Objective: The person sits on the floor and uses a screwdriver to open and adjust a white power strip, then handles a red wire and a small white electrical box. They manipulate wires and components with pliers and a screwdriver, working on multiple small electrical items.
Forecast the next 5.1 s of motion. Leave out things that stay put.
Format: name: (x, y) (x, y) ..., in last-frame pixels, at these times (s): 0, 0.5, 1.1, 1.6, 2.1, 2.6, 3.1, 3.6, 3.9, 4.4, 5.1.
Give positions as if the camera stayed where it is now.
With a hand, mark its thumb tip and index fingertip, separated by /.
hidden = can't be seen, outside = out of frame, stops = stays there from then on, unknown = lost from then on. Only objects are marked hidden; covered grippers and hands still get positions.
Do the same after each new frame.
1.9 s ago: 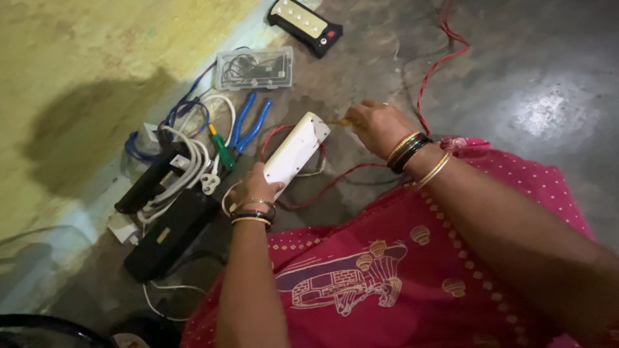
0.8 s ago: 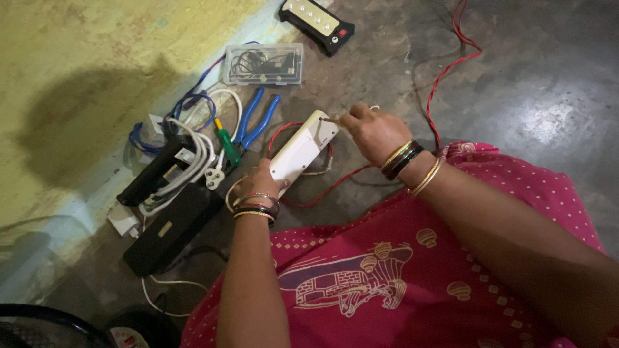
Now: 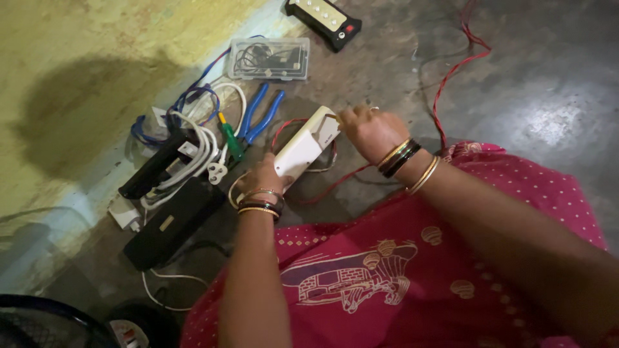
right hand: (342, 125)/(349, 118) (352, 134)/(340, 124) (350, 124)/(352, 115) (347, 113)/(356, 105) (342, 124)/(356, 118) (351, 125)/(345, 115) (351, 112)/(357, 112) (345, 119)/(357, 114) (345, 121)/(358, 112) (345, 120)/(355, 123) (338, 131)/(346, 122)

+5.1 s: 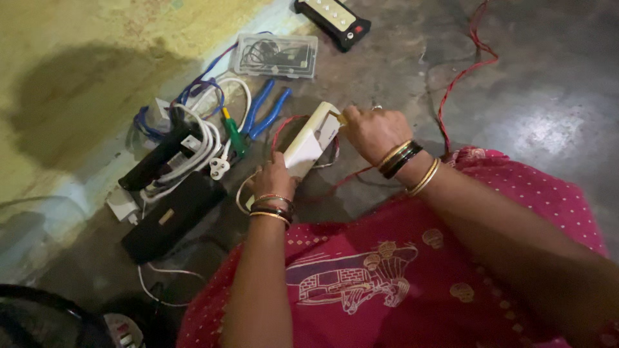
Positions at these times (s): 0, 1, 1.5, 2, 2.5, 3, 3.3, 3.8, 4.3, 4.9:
yellow-handled screwdriver: (343, 118) (349, 111) (348, 112) (350, 114) (370, 109) (358, 113) stops
right hand: (347, 128)/(355, 120) (348, 112)/(364, 111) (354, 118)/(359, 107) (363, 111)/(367, 122) (382, 109)/(384, 103) (365, 116)/(367, 105) (364, 117)/(366, 107) (359, 117)/(362, 106) (366, 116)/(368, 102) (367, 111)/(374, 102)

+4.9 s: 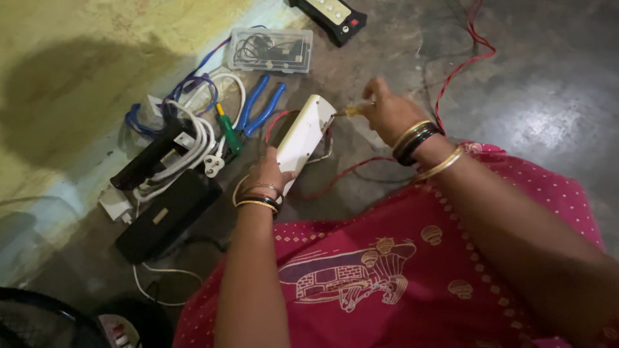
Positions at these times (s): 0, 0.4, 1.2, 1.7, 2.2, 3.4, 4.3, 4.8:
yellow-handled screwdriver: (354, 111) (359, 107) (353, 108) (352, 106) (350, 108) (348, 110) (342, 110) (342, 112)
right hand: (364, 107)/(372, 97) (373, 105)/(383, 94) (368, 109)/(376, 101) (369, 104)/(357, 94) (361, 100)/(375, 101) (365, 107)/(365, 99) (347, 108)/(364, 106) (352, 111)/(348, 106)

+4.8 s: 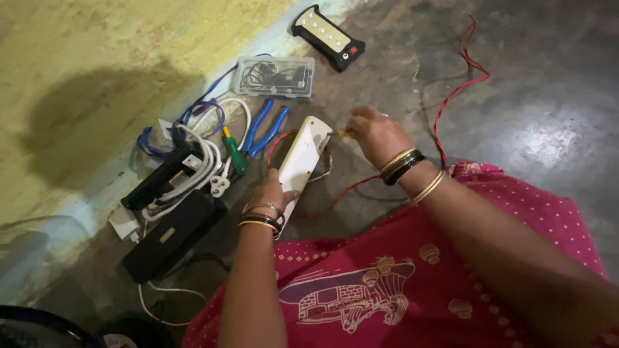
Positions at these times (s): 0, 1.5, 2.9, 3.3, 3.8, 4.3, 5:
white power strip: (298, 169) (277, 159) (218, 184) (215, 185) (216, 182) (217, 184) (237, 188)
yellow-handled screwdriver: (344, 132) (369, 122) (342, 128) (330, 134) (326, 141) (321, 147) (316, 165)
left hand: (298, 195)/(279, 177) (286, 176)/(272, 170) (263, 172)/(242, 156) (249, 176)/(229, 166) (249, 178)/(228, 166) (257, 178)/(231, 166) (272, 186)/(257, 177)
right hand: (353, 131)/(350, 126) (395, 112)/(385, 124) (355, 139)/(347, 135) (356, 140)/(345, 127) (356, 152)/(340, 131) (353, 161)/(332, 138) (337, 172)/(327, 159)

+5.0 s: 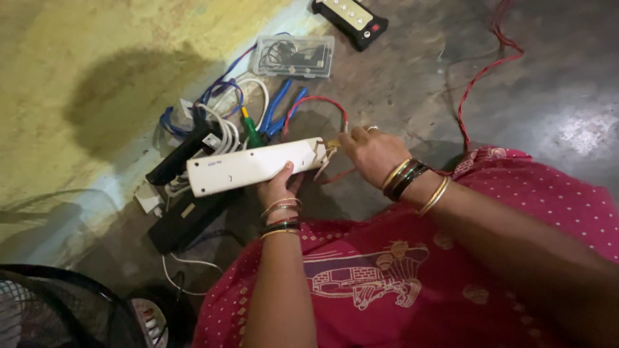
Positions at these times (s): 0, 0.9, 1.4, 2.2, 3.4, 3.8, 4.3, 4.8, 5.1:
white power strip: (256, 166) (258, 159) (246, 169) (243, 168) (253, 171) stops
yellow-handled screwdriver: (334, 144) (339, 140) (342, 136) (329, 148) (333, 160) (332, 156) (327, 158) (328, 155) (324, 153)
left hand: (290, 165)/(276, 156) (296, 162)/(281, 153) (278, 162)/(266, 156) (269, 160)/(263, 154) (288, 165)/(271, 157) (287, 162)/(275, 155) (285, 164)/(271, 156) stops
right hand: (355, 151)/(345, 138) (355, 145)/(351, 131) (353, 141)/(356, 132) (345, 155)/(348, 148) (345, 162)/(350, 152) (348, 159)/(344, 153) (331, 161)/(336, 147) (347, 162)/(343, 150) (348, 164)/(335, 152)

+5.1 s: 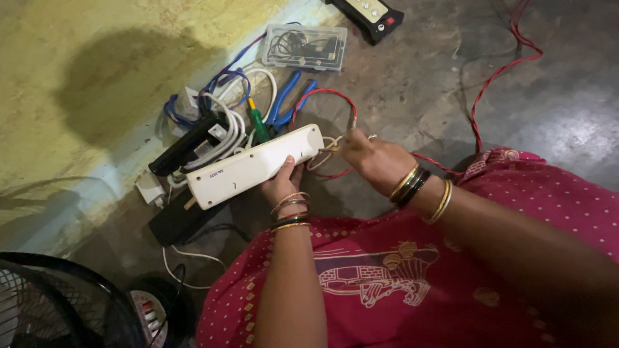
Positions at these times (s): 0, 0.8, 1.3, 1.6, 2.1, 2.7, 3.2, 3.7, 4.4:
right hand: (360, 161)/(347, 149) (359, 154)/(345, 140) (346, 154)/(359, 145) (342, 153)/(362, 155) (357, 147)/(361, 137) (358, 150)/(344, 129) (363, 155)/(349, 144) (352, 146)/(361, 140) (365, 153)/(358, 142)

